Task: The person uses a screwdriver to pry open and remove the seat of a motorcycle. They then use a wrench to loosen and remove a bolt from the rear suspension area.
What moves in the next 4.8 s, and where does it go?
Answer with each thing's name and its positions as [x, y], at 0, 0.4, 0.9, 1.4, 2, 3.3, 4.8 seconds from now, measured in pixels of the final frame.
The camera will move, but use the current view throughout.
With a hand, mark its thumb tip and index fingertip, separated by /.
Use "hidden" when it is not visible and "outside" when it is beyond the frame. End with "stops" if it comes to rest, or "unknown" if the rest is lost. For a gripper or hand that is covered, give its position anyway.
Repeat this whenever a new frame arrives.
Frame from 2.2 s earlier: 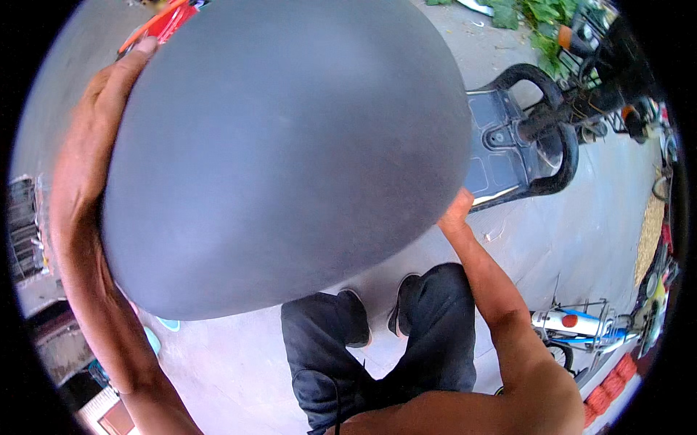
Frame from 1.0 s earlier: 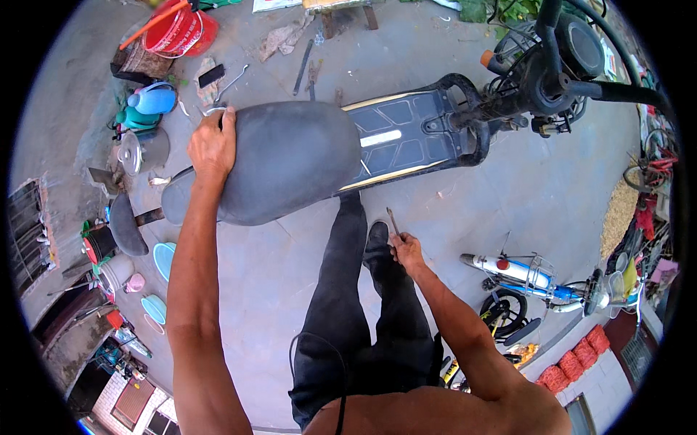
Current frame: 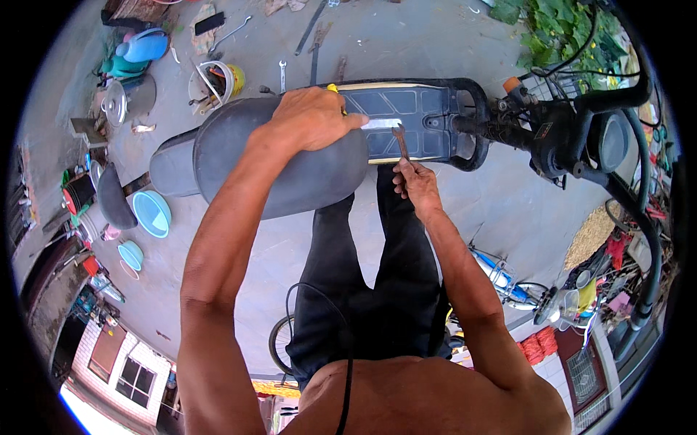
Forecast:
rusty open-end wrench: [402, 144] [397, 124] [387, 128] [361, 110] [329, 118] [310, 147] [310, 151]
dark padded scooter saddle: [281, 161] [279, 155] [291, 156] [307, 142] [290, 156] [287, 137] [286, 136]
left hand: [367, 122]/[336, 116] [363, 101]/[339, 107] [240, 111]/[230, 102] [271, 122]/[258, 103] [258, 139]/[232, 118] [269, 131]/[251, 105] [269, 131]/[251, 110]
right hand: [402, 160]/[395, 172] [397, 141]/[394, 152] [394, 137]/[392, 146] [372, 116]/[369, 127] [343, 119]/[341, 128] [323, 141]/[328, 154] [320, 147]/[327, 160]

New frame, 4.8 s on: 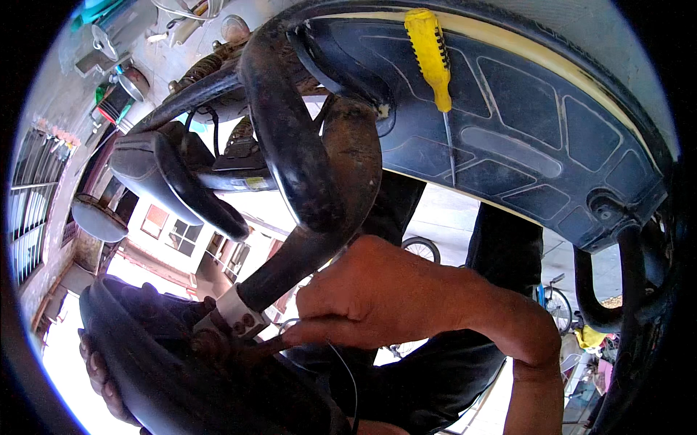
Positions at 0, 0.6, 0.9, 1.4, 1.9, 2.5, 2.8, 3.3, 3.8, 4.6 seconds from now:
rusty open-end wrench: [267, 347] [279, 341] [303, 327] [290, 350] [282, 356] [274, 338] [277, 339] [260, 341] [227, 336] [208, 330]
dark padded scooter saddle: [196, 375] [199, 374] [201, 375] [210, 376] [213, 375] [212, 371] [213, 368] [207, 369] [189, 363] [173, 359]
left hand: [167, 331]/[111, 317] [171, 330]/[117, 320] [165, 320]/[115, 312] [193, 304]/[116, 287] [200, 340]/[125, 320] [203, 347]/[131, 326] [204, 349]/[132, 329] [197, 348]/[128, 330] [183, 344]/[121, 322] [171, 330]/[115, 307]
right hand: [294, 337]/[321, 322] [312, 331]/[344, 313] [344, 324]/[353, 309] [330, 342]/[325, 333] [318, 345]/[321, 336] [308, 333]/[316, 326] [313, 329]/[314, 321] [297, 332]/[308, 331] [254, 320]/[293, 328] [254, 289]/[252, 258]

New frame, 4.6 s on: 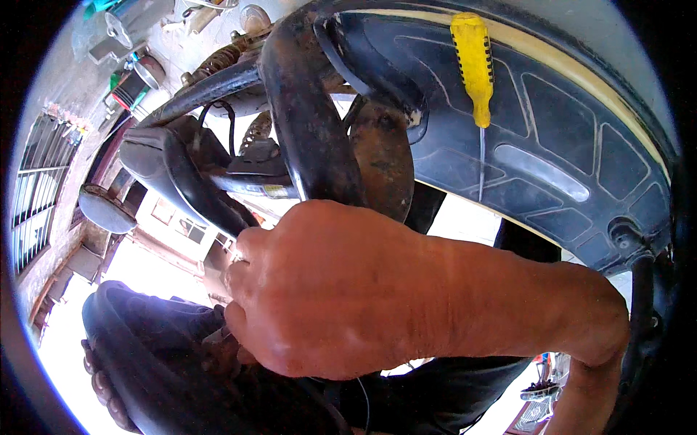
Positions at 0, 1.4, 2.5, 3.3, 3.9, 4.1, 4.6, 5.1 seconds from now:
rusty open-end wrench: [223, 353] [231, 361] [229, 360] [227, 363] [333, 277] [554, 432] outside outside
dark padded scooter saddle: [185, 381] [184, 371] [188, 375] [176, 368] [198, 401] [215, 415] [179, 399] [191, 381]
left hand: [183, 352]/[121, 325] [186, 349]/[112, 325] [173, 360]/[98, 319] [164, 379]/[89, 316] [158, 429]/[102, 354] [151, 422]/[118, 357] [109, 292]/[123, 241] [108, 281]/[135, 236]
right hand: [273, 312]/[272, 279] [299, 353]/[298, 334] [296, 357]/[258, 329] [293, 369]/[241, 339] [352, 322]/[351, 284] outside/[451, 421] outside outside

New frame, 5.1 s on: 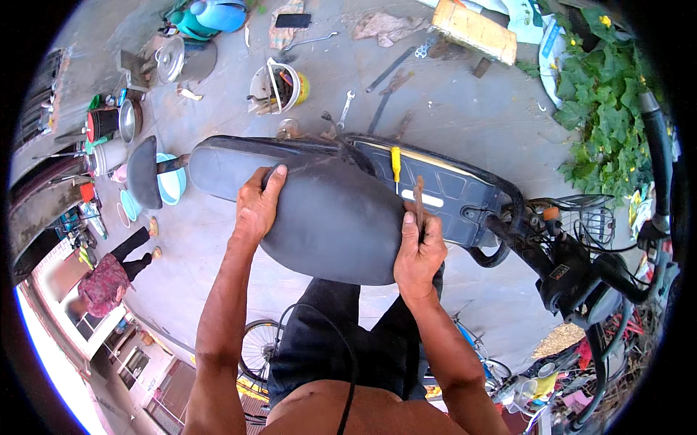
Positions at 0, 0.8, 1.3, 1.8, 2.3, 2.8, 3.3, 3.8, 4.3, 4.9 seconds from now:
rusty open-end wrench: [419, 204] [413, 202] [412, 191] [417, 197] [423, 228] [384, 340] [391, 341] [403, 355] [380, 350] [315, 318]
left hand: [281, 170]/[274, 174] [277, 175]/[275, 183] [270, 167]/[271, 173] [264, 168]/[269, 172] [267, 154]/[268, 153] [262, 239]/[258, 230] [248, 300]/[247, 290] [259, 323]/[257, 315] [240, 323]/[240, 317] [221, 325]/[224, 323]
right hand: [410, 215]/[410, 212] [403, 216]/[410, 215] [402, 209]/[412, 215] [404, 212]/[411, 221] [409, 249]/[418, 253] [376, 343]/[373, 346] [388, 348]/[384, 348] [401, 361]/[392, 362] [378, 352]/[374, 356] [314, 324]/[320, 331]

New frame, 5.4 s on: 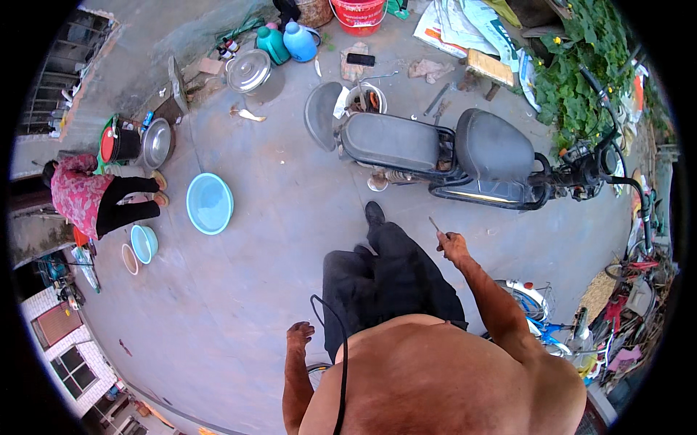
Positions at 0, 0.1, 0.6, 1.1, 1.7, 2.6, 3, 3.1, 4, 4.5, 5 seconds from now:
rusty open-end wrench: [436, 227] [431, 221] [389, 182] [366, 160] [357, 159] [353, 165] [356, 128] [358, 107] [433, 120] [464, 168] [463, 164]
left hand: [306, 324]/[308, 323] [303, 319]/[305, 319] [245, 285]/[248, 287] [176, 173]/[180, 177] [197, 108]/[197, 114] [242, 30]/[240, 33] [276, 3]/[273, 6] outside/[277, 1] outside outside/[471, 1] [534, 86]/[532, 90]
right hand: [438, 232]/[441, 245] [433, 226]/[435, 240] [382, 188]/[383, 200] [357, 156]/[355, 173] [348, 154]/[341, 168] [344, 159]/[334, 171] [347, 119]/[335, 131] [349, 99]/[339, 112] [428, 110]/[416, 117] [465, 156]/[450, 158] [467, 153]/[453, 153]

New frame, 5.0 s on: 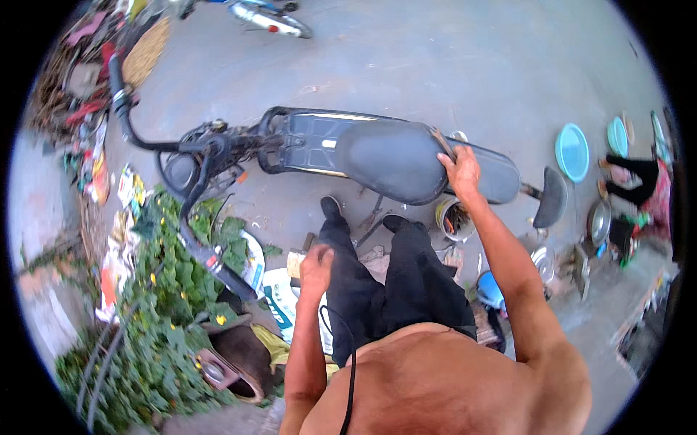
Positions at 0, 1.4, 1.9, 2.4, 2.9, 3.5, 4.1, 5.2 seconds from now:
rusty open-end wrench: [444, 145] [424, 128] [431, 130] [433, 130] [433, 133] [430, 130] [434, 144] hidden
dark padded scooter saddle: [394, 161] [389, 161] [389, 161] [392, 160] [388, 162] [387, 160] [387, 160] [378, 180]
black electric scooter: [327, 144] [323, 145] [329, 145] [333, 145] [330, 145] [320, 144] [304, 143] [347, 155]
left hand: [329, 252]/[326, 247] [246, 276]/[229, 279] [231, 277]/[218, 278] [184, 273]/[174, 275] [188, 273]/[177, 275] [190, 275]/[165, 273] [297, 211]/[289, 195] [353, 151]/[349, 141]
right hand: [440, 156]/[454, 157] [424, 140]/[434, 139] [427, 139]/[435, 140] [428, 139]/[437, 139] [429, 141]/[437, 142] [426, 140]/[436, 138] [431, 141]/[440, 135] [430, 219]/[426, 207]

